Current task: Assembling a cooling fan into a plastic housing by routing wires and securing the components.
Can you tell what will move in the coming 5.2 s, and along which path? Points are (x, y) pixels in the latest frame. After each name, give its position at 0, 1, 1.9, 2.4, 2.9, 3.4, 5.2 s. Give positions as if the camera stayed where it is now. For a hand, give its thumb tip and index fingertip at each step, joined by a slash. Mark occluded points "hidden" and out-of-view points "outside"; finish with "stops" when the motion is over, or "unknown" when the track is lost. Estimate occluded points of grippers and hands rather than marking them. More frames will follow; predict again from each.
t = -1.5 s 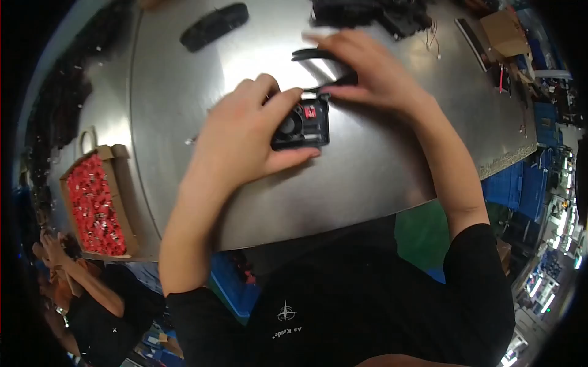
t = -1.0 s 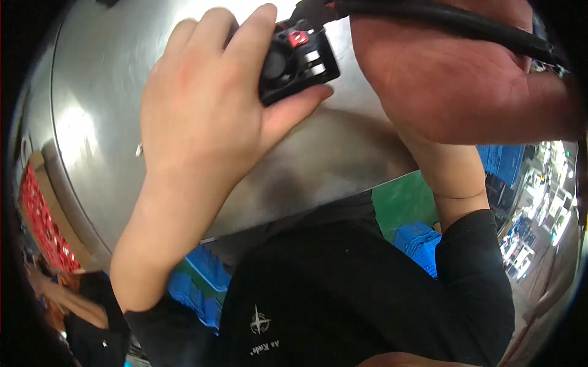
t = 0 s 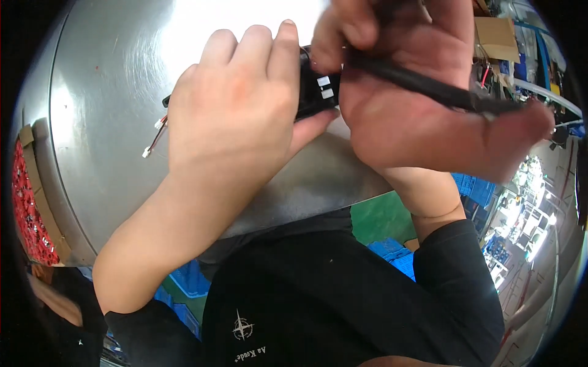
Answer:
black fan housing: (311, 84) (320, 102) (310, 106) (315, 107) (321, 107) (316, 103) hidden
black-handled cutting pliers: (400, 75) hidden (427, 98) (421, 95) (426, 124) (420, 105) (443, 38)
left hand: (302, 105)/(283, 62) (336, 129)/(315, 70) (315, 130)/(320, 47) (318, 134)/(332, 50) (316, 131)/(322, 57) (322, 127)/(327, 46) unknown

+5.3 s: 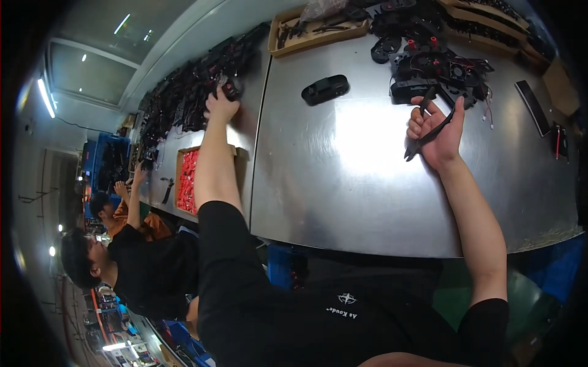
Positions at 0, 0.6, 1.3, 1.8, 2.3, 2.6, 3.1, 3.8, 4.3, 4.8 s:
black fan housing: (230, 89) (274, 248) hidden hidden hidden hidden hidden hidden hidden hidden
black-handled cutting pliers: (432, 133) (434, 133) (443, 130) (360, 158) (363, 156) (365, 180) stops
black fan housing: hidden hidden hidden (200, 110) (174, 99) (293, 146) (345, 174) (393, 128) (386, 134) (396, 121)
red plastic connector: hidden hidden hidden hidden hidden hidden hidden hidden (220, 149) (357, 124)
left hand: (244, 89)/(232, 77) (259, 259)/(293, 230) (281, 268)/(282, 267) (208, 118)/(201, 112) (179, 102)/(176, 103) (252, 152)/(255, 146) (265, 176)/(263, 159) (222, 171)/(220, 162) (229, 148)/(224, 141) (361, 128)/(356, 119)
right hand: (465, 98)/(419, 102) (465, 95)/(421, 97) (478, 94)/(433, 93) (373, 173)/(378, 127) (373, 170)/(369, 132) (364, 188)/(362, 132) (366, 193)/(365, 173) (379, 150)/(378, 126) (390, 132)/(374, 127) (397, 129)/(393, 113)

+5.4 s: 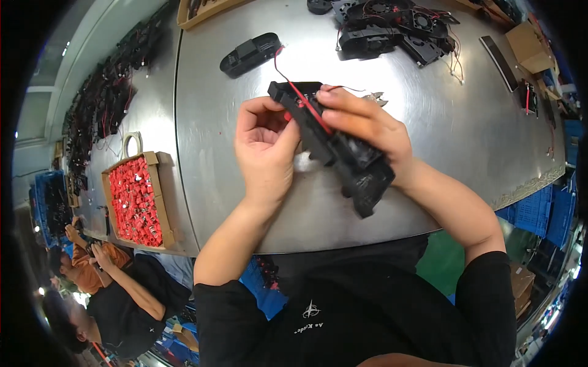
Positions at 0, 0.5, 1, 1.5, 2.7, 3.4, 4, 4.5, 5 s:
black fan housing: (335, 147) (311, 133) (306, 150) (305, 149) (280, 151) (282, 187) (289, 187) (294, 185) (288, 187)
red plastic connector: (289, 114) (282, 98) (292, 110) (301, 115) hidden hidden hidden (317, 168) (312, 170)
left hand: (300, 118)/(280, 101) (262, 93)/(272, 90) (275, 98)/(293, 101) (290, 100)/(298, 98) (275, 102)/(274, 99) (313, 161)/(313, 148) (320, 160)/(320, 148) (305, 140)/(316, 131) (309, 144)/(322, 127)
right hand: (334, 152)/(323, 114) (339, 132)/(310, 124) (345, 118)/(337, 105) (337, 129)/(342, 118) (355, 126)/(338, 96) (366, 140)/(358, 120) (325, 200)/(318, 149) (338, 194)/(321, 152) (336, 195)/(318, 151)

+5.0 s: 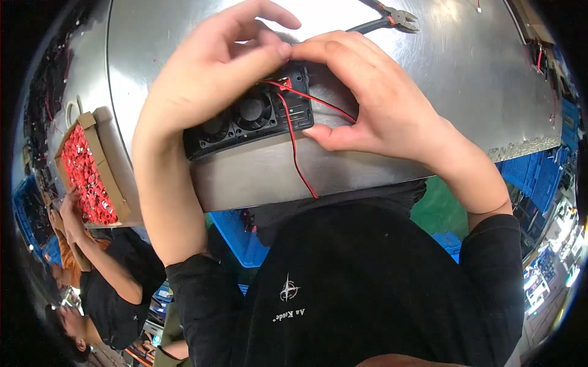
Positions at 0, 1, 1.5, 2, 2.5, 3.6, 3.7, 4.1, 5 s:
black fan housing: (250, 112) (255, 103) (249, 107) (289, 112) (262, 100) (265, 81) (266, 89) (271, 90) (322, 70)
red plastic connector: (285, 84) (276, 89) hidden hidden hidden hidden hidden hidden (344, 51)
left hand: (278, 48)/(299, 26) (250, 137)/(263, 119) (260, 137)/(254, 134) (273, 115)/(283, 74) (302, 114)/(302, 65) (287, 109)/(288, 62) (289, 116)/(284, 73) (289, 126)/(288, 69) (330, 98)/(328, 45)
right hand: (322, 121)/(294, 54) (317, 127)/(291, 53) (303, 127)/(284, 63) (319, 119)/(296, 53) (323, 110)/(301, 50) (171, 56)/(161, 37) (105, 149)/(99, 139) (88, 173)/(85, 166) outside

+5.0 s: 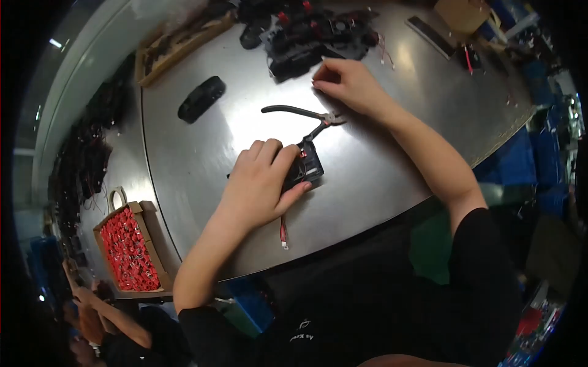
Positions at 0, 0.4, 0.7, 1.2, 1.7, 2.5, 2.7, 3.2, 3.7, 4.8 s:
black-handled cutting pliers: (314, 118) (314, 118) (314, 118) (314, 118) (314, 118) (314, 118) (314, 118) (299, 116) (340, 89) (289, 151)
black fan housing: (292, 171) (285, 172) (280, 174) (279, 171) (281, 172) (281, 173) (279, 175) (279, 174) (278, 166) (280, 169)
red plastic connector: (302, 154) (296, 157) (294, 158) (293, 156) (292, 155) (292, 157) (290, 161) (291, 159) (288, 152) (286, 157)
small red clip: (313, 83) (314, 91) (311, 92) (309, 95) (295, 154) (292, 157) (292, 159) (291, 159) (289, 152) (286, 157)
left hand: (302, 186)/(292, 154) (292, 191)/(288, 153) (287, 195)/(282, 147) (290, 191)/(283, 147) (286, 193)/(283, 147) (287, 193)/(283, 147) (285, 194)/(279, 150) (286, 188)/(275, 149) (289, 180)/(270, 146) (278, 188)/(266, 153)
right hand: (315, 86)/(316, 81) (319, 86)/(319, 76) (316, 93)/(319, 89) (313, 96)/(314, 92) (310, 154)/(298, 150) (311, 165)/(300, 157) (315, 164)/(304, 158) (302, 134)/(272, 101) (322, 58)/(286, 62) (249, 131)/(252, 140)

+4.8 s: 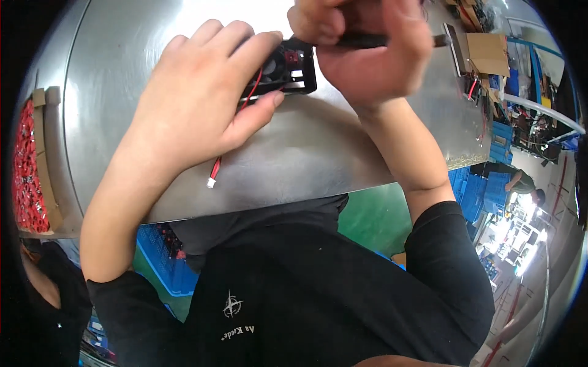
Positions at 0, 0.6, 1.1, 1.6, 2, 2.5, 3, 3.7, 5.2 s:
black-handled cutting pliers: (358, 40) (321, 22) (303, 24) (337, 23) (324, 22) (332, 22) (338, 22) (370, 23) (355, 25)
black fan housing: (272, 70) (260, 68) (259, 67) (270, 63) (276, 61) (274, 63) (274, 63) (272, 72) (267, 68)
red plastic connector: (292, 58) (277, 55) (276, 54) (287, 50) (294, 49) (292, 51) (291, 50) (291, 56) (287, 55)
small red clip: (292, 58) (277, 55) (276, 54) hidden hidden hidden hidden (291, 56) (287, 55)
left hand: (256, 96)/(262, 40) (250, 95)/(254, 37) (252, 93)/(257, 36) (265, 88)/(275, 31) (265, 88)/(274, 33) (268, 87)/(277, 29) (269, 87)/(284, 26) (265, 97)/(268, 37) (261, 96)/(261, 36)

